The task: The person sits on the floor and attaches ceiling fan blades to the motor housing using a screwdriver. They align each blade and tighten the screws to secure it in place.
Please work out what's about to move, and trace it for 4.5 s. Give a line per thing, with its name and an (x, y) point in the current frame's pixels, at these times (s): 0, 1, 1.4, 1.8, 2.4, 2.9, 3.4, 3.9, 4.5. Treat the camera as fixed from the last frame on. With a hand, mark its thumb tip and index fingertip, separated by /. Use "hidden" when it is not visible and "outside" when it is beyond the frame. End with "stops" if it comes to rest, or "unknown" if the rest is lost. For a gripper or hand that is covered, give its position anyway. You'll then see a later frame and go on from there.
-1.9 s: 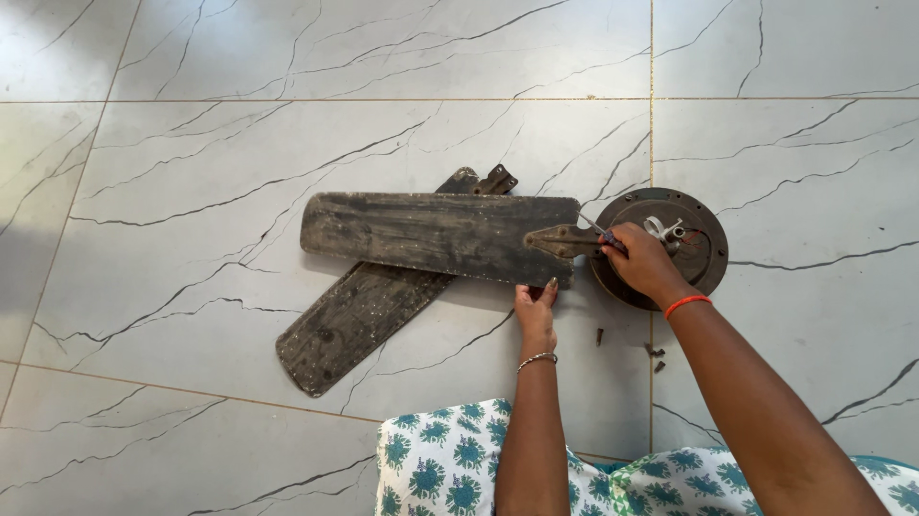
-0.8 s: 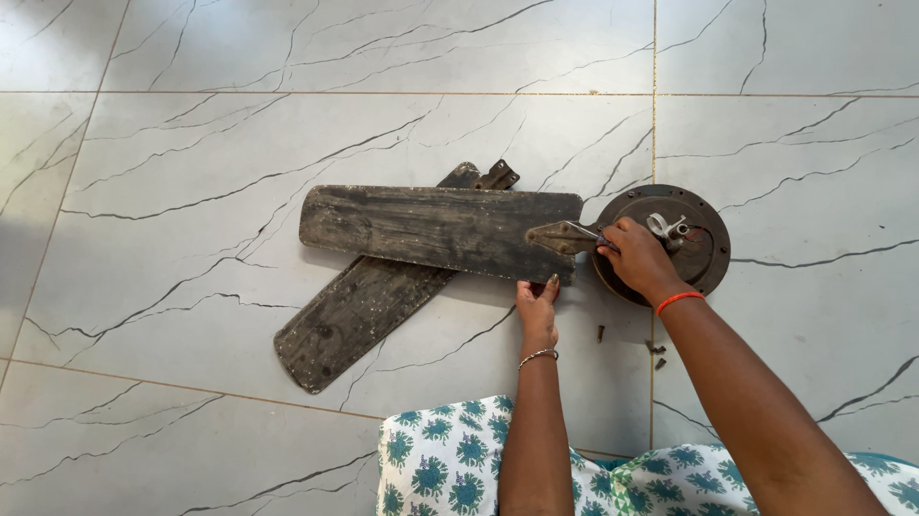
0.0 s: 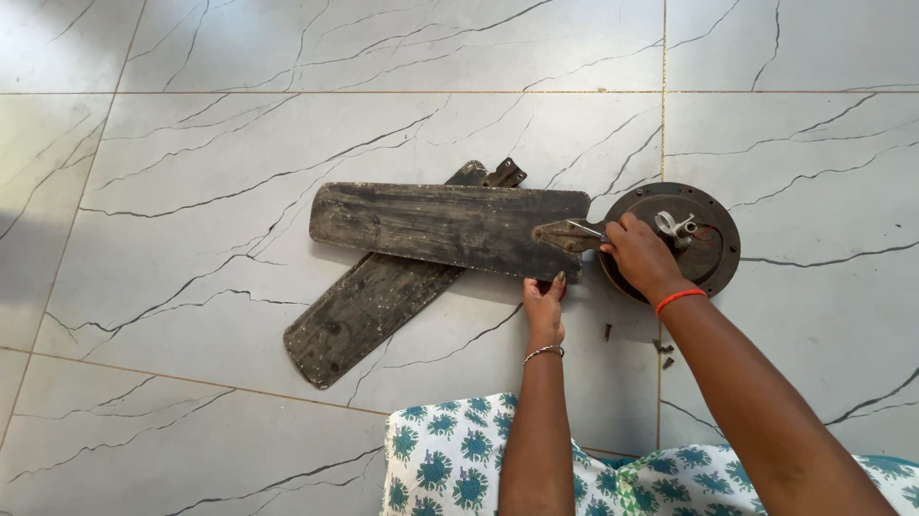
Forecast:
small screwdriver with red-tipped handle: (600, 235) (646, 247) (645, 245) (647, 247) (624, 240) (621, 239) hidden hidden hidden
right hand: (602, 243)/(613, 238) (652, 251)/(656, 244) (656, 249)/(653, 242) (654, 250)/(656, 242) (646, 238)/(636, 234) (644, 234)/(640, 236) (637, 236)/(629, 225) (631, 236)/(623, 232) (628, 233)/(623, 227)

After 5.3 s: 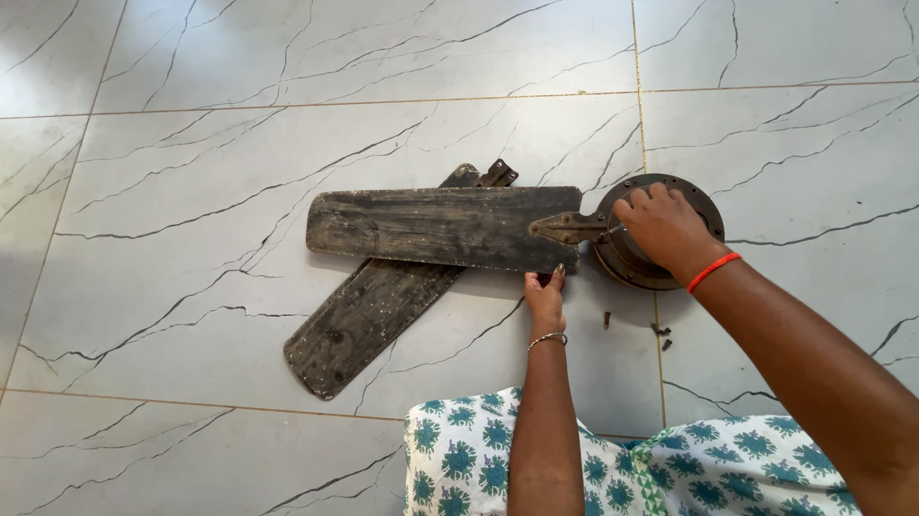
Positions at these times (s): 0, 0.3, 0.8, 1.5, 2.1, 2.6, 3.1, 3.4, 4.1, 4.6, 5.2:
right hand: (641, 220)/(635, 216) (627, 224)/(623, 223) (628, 224)/(627, 224) (639, 220)/(635, 217) (635, 224)/(633, 225) (626, 224)/(619, 220) (622, 226)/(615, 221) (621, 227)/(619, 223) (629, 227)/(627, 228) (627, 223)/(621, 218) (629, 227)/(624, 220)

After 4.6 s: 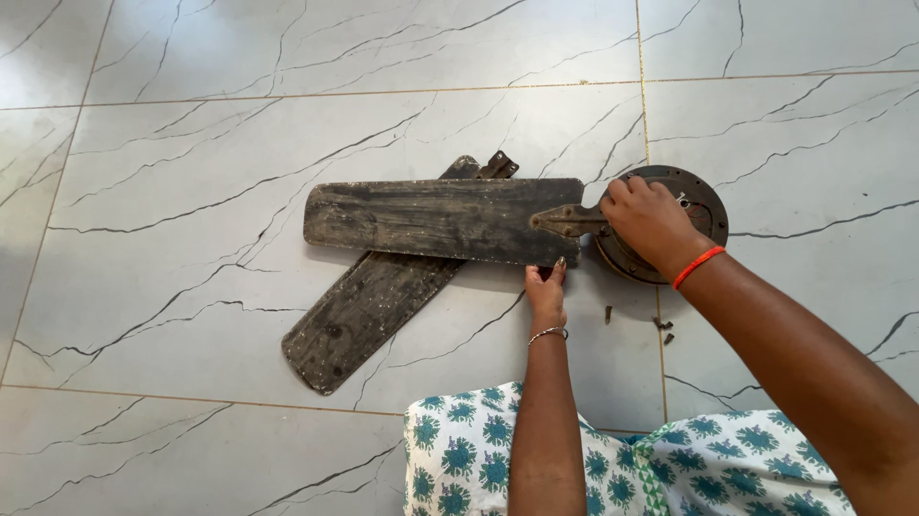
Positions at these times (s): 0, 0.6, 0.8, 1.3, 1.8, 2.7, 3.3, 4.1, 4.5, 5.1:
right hand: (627, 215)/(620, 209) (629, 218)/(624, 212) (623, 220)/(620, 217) (624, 221)/(621, 217) (621, 219)/(621, 219) (641, 222)/(640, 218) (646, 234)/(638, 222) (637, 227)/(638, 217) (636, 229)/(636, 219) (632, 221)/(635, 214)

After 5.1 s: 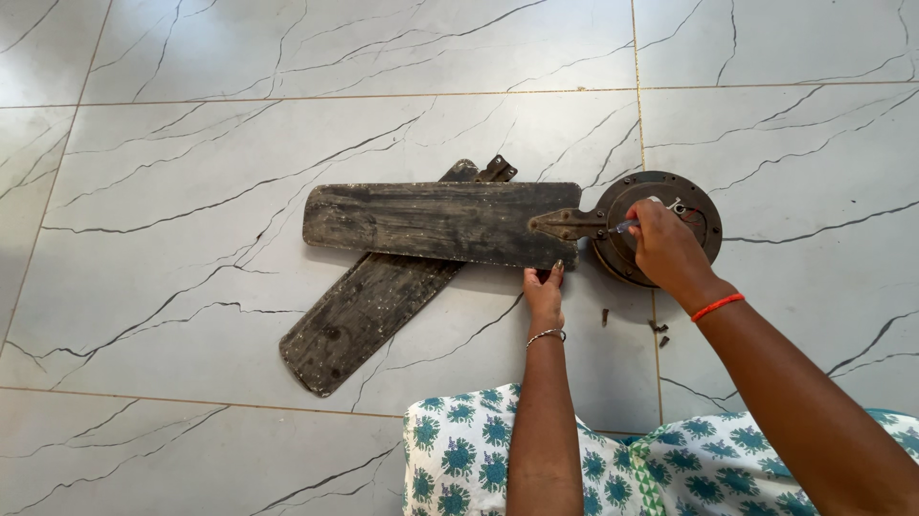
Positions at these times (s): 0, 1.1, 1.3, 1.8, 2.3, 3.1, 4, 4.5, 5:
small screwdriver with red-tipped handle: (623, 228) (615, 229) (610, 230) (611, 226) (621, 234) (593, 224) (580, 237) (585, 232) (587, 230)
left hand: (561, 263)/(551, 263) (561, 264)/(550, 264) (560, 263)/(549, 263) (556, 263)/(548, 264) (566, 254)/(558, 260) (594, 231)/(589, 213) (582, 242)/(581, 225) (594, 232)/(589, 224) (592, 229)/(591, 213)
right hand: (631, 226)/(634, 219) (609, 234)/(639, 234) (611, 225)/(643, 232) (606, 224)/(631, 226) (619, 238)/(628, 232) (629, 259)/(671, 229) (615, 263)/(652, 241) stops

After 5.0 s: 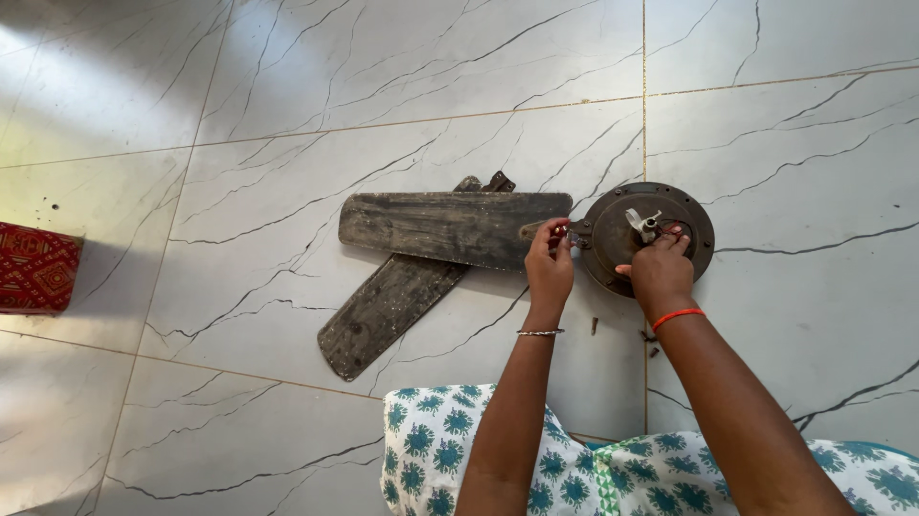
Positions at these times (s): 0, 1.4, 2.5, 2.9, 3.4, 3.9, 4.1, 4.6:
small screwdriver with red-tipped handle: (563, 236) (565, 235) (577, 218) (571, 220) (573, 223) (572, 226) (574, 227) (577, 220)
left hand: (568, 235)/(567, 219) (573, 233)/(563, 220) (584, 217)/(583, 208) (576, 226)/(577, 219) (579, 225)/(575, 214) (577, 228)/(575, 217) (580, 229)/(578, 219) (586, 223)/(577, 215)

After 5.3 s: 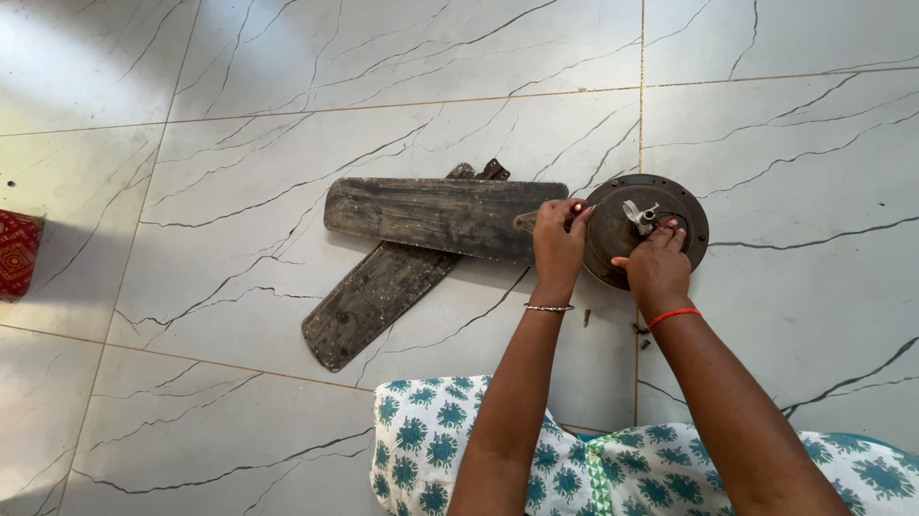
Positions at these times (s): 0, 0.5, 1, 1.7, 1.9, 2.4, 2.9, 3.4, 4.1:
left hand: (589, 209)/(582, 201) (576, 206)/(574, 201) (579, 199)/(573, 207) (565, 234)/(565, 236) (574, 233)/(572, 231) (572, 232)/(574, 232) (556, 231)/(561, 234) (561, 236)/(562, 236) (563, 234)/(562, 230)

